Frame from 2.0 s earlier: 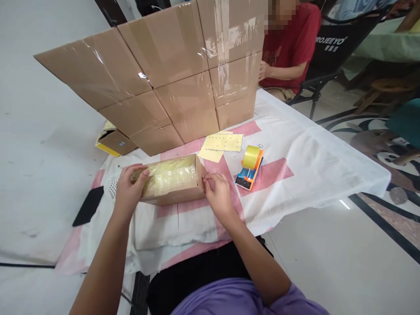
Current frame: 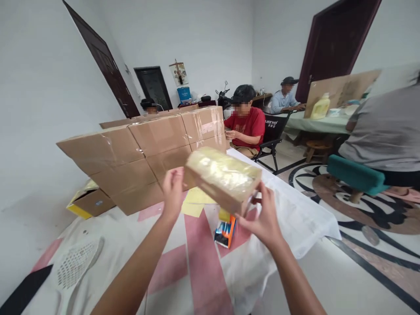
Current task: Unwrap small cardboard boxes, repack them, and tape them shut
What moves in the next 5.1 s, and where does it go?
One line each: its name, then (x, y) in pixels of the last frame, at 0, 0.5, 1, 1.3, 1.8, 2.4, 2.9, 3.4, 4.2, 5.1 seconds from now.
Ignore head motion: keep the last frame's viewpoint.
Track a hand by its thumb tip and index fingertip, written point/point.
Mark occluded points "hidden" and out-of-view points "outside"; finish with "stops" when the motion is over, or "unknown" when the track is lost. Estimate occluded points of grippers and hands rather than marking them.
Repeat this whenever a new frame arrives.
small taped cardboard box: (222, 179) (241, 163) (237, 157) (233, 152) (237, 158) stops
large taped cardboard divider: (157, 157) (157, 157) (157, 157) (155, 157) (162, 158) (167, 158) (173, 153) stops
small cardboard box with torn flaps: (95, 200) (95, 200) (95, 200) (95, 200) (95, 200) (95, 200) (95, 200) (91, 195) (126, 244) (131, 268)
yellow snack box: (77, 207) (77, 207) (77, 207) (77, 207) (77, 207) (77, 207) (77, 207) (73, 204) (99, 226) (38, 303)
right hand: (238, 217)/(261, 182) (239, 178)/(258, 168) (232, 170)/(252, 162) (228, 162)/(247, 157) unknown

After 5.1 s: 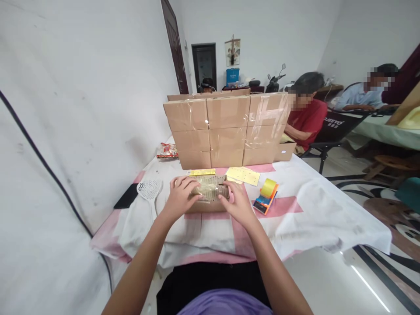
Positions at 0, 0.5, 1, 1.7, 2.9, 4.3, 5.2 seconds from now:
small cardboard box with torn flaps: (209, 192) (203, 198) (203, 213) (210, 208) (214, 215) (229, 223) (262, 221)
left hand: (201, 193)/(201, 187) (193, 202)/(195, 215) (194, 217)/(200, 225) (200, 220)/(193, 214) (200, 216)/(195, 222) (211, 225)/(199, 230) (181, 207)/(182, 219)
right hand: (221, 194)/(221, 185) (212, 218)/(203, 213) (225, 237)/(209, 226) (207, 234)/(204, 235) (215, 230)/(217, 239) (225, 228)/(226, 239) (284, 212)/(270, 213)

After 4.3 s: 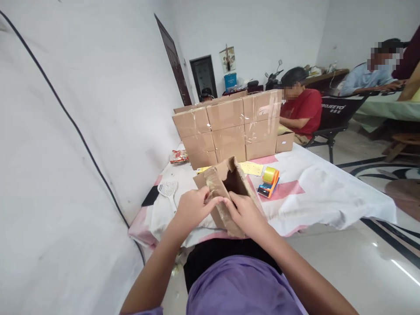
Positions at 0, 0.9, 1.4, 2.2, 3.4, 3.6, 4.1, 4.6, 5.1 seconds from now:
small cardboard box with torn flaps: (228, 192) (255, 193) (245, 188) (244, 195) (237, 192) (236, 193) (233, 209) (230, 203) (233, 198)
left hand: (216, 197)/(208, 203) (194, 188)/(195, 198) (242, 192)/(240, 196) (229, 191)/(231, 197) (240, 216)/(233, 201) (231, 207)/(233, 208) (229, 216)/(229, 216) (233, 228)/(228, 225) (229, 224)/(228, 228)
right hand: (226, 198)/(229, 208) (272, 184)/(264, 188) (257, 184)/(251, 190) (254, 188)/(246, 190) (254, 218)/(253, 225) (251, 220)/(249, 231) (253, 206)/(249, 210) (244, 208)/(243, 220) (232, 207)/(237, 217)

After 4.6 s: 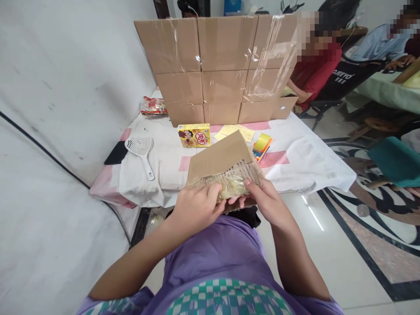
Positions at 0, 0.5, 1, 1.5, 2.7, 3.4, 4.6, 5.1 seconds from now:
small cardboard box with torn flaps: (223, 171) (227, 166) (230, 163) (228, 167) (219, 175) (236, 153) (228, 137) (225, 138)
left hand: (222, 198)/(216, 194) (218, 194)/(216, 197) (216, 180)/(209, 192) (216, 181)/(207, 197) (174, 168)/(174, 183) (78, 191)/(79, 191) unknown
right hand: (242, 180)/(236, 192) (226, 177)/(230, 188) (229, 165)/(230, 180) (221, 168)/(222, 190) (218, 172)/(222, 184) (212, 135)/(217, 139) (215, 116)/(215, 119) unknown

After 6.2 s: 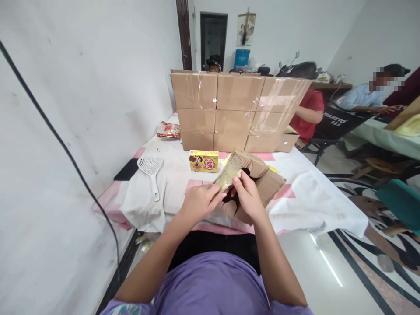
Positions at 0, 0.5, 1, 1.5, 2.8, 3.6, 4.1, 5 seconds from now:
small cardboard box with torn flaps: (248, 184) (253, 189) (251, 193) (291, 204) (257, 194) (263, 216) (267, 213) (257, 222)
left hand: (222, 193)/(218, 195) (232, 209)/(230, 215) (230, 217)/(230, 227) (209, 203)/(203, 209) (240, 216)/(228, 217) (231, 206)/(224, 219) (238, 215)/(236, 225) (186, 187)/(184, 198)
right hand: (233, 177)/(230, 180) (245, 184)/(239, 187) (228, 200)/(227, 217) (255, 207)/(250, 219) unknown

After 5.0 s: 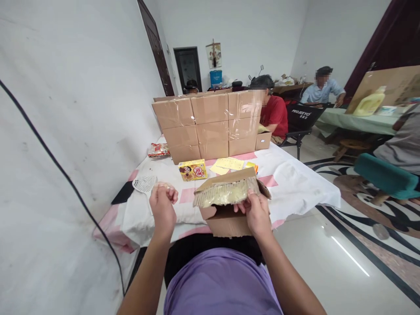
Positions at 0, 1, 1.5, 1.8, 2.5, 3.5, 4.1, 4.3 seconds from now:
small cardboard box with torn flaps: (231, 201) (228, 203) (225, 223) (228, 225) (223, 216) (210, 215) stops
left hand: (172, 187)/(171, 196) (216, 216)/(221, 216) (211, 208)/(212, 197) (213, 213)/(213, 220) (220, 224)/(204, 198) (209, 230)/(214, 230) (209, 219)/(214, 215) (212, 228)/(218, 223)
right hand: (245, 188)/(243, 207) (225, 202)/(227, 217) (215, 199)/(215, 206) (219, 198)/(218, 203) (215, 197)/(212, 200) (215, 200)/(216, 195) (222, 193)/(223, 186) (221, 193)/(223, 186)

